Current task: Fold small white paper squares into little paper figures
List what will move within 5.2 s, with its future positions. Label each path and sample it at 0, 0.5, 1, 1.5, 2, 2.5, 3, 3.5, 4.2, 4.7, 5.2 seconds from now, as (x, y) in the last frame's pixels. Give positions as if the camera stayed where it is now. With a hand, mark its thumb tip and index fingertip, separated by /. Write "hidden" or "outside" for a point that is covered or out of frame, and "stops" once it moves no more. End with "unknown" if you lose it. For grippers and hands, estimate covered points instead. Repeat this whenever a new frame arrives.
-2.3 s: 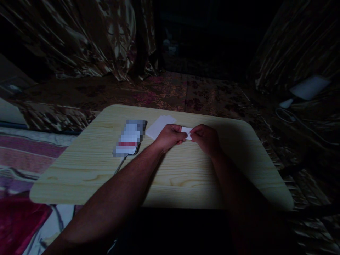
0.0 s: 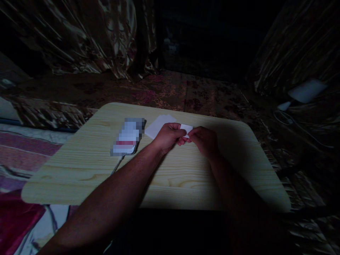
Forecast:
small folded white paper: (186, 130) (187, 130) (188, 130) (188, 131) (185, 126) (186, 127) (186, 136) (187, 135) (188, 135) (190, 136) (189, 142)
right hand: (190, 136)/(189, 136) (190, 134)/(192, 132) (191, 137)/(192, 136) (192, 138)/(192, 137) (191, 135)/(193, 133) (193, 131)/(193, 131) (192, 134)/(192, 135) (192, 132)/(192, 131) (192, 131)/(192, 131) (194, 131)/(193, 130) (192, 136)/(191, 135)

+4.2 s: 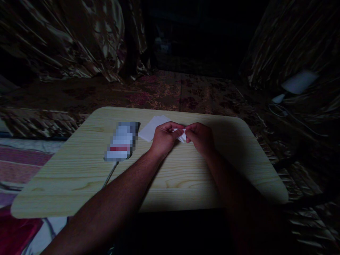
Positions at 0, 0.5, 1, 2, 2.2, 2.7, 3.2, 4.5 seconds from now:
left hand: (185, 130)/(183, 128) (186, 133)/(184, 132) (183, 138)/(182, 138) (185, 134)/(182, 132) (184, 134)/(182, 132) (185, 134)/(183, 132) (186, 136)/(184, 132) (188, 135)/(183, 133)

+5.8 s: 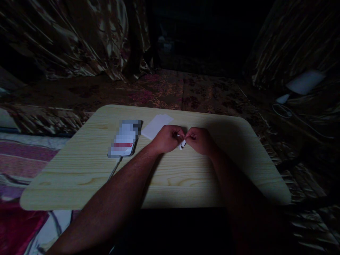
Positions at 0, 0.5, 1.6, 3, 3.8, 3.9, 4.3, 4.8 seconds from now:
small folded white paper: (182, 142) (183, 127) (186, 125) (189, 126) (190, 125) (189, 125) stops
left hand: (183, 139)/(185, 140) (188, 135)/(185, 132) (189, 131)/(186, 133) (191, 136)/(187, 137) (192, 136)/(188, 138) (192, 136)/(188, 137) (191, 136)/(187, 137) (190, 133)/(185, 136)
right hand: (187, 138)/(186, 139) (191, 129)/(191, 130) (190, 132)/(191, 137) (191, 130)/(192, 133) (190, 131)/(190, 132) (190, 130)/(190, 132) (190, 129)/(191, 133) (190, 132)/(191, 135)

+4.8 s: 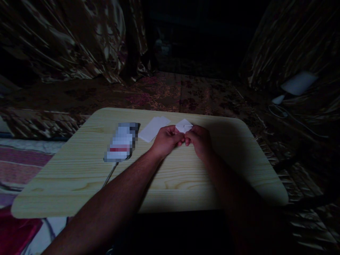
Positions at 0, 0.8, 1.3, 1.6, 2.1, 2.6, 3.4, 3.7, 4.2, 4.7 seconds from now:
small folded white paper: (184, 126) (184, 127) (185, 127) (184, 128) (185, 129) (185, 132) (180, 132) (179, 132) (179, 137) (180, 139)
left hand: (186, 135)/(182, 138) (187, 137)/(183, 139) (187, 138)/(183, 139) (187, 138)/(184, 139) (187, 140)/(185, 141) (184, 136)/(179, 135) (179, 128)/(179, 126) (179, 128)/(178, 126) (181, 130)/(182, 129) (183, 131)/(183, 131)
right hand: (186, 134)/(187, 137) (187, 135)/(188, 138) (187, 135)/(188, 138) (187, 135)/(188, 138) (184, 134)/(185, 133) (187, 129)/(188, 130) (183, 133)/(186, 128) (184, 134)/(184, 131) (185, 137)/(183, 135) (185, 136)/(185, 137)

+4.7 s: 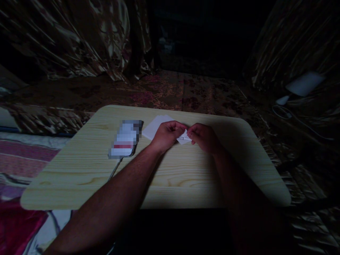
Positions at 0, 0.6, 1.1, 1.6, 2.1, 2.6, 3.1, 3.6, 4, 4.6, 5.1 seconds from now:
right hand: (188, 134)/(188, 135) (188, 132)/(189, 134) (188, 132)/(189, 133) (190, 130)/(189, 131) (190, 131)/(190, 132) (190, 131)/(190, 131) (190, 131)/(190, 131) (190, 131)/(191, 129) (190, 131)/(192, 128) (190, 131)/(192, 129) (191, 128)/(191, 126)

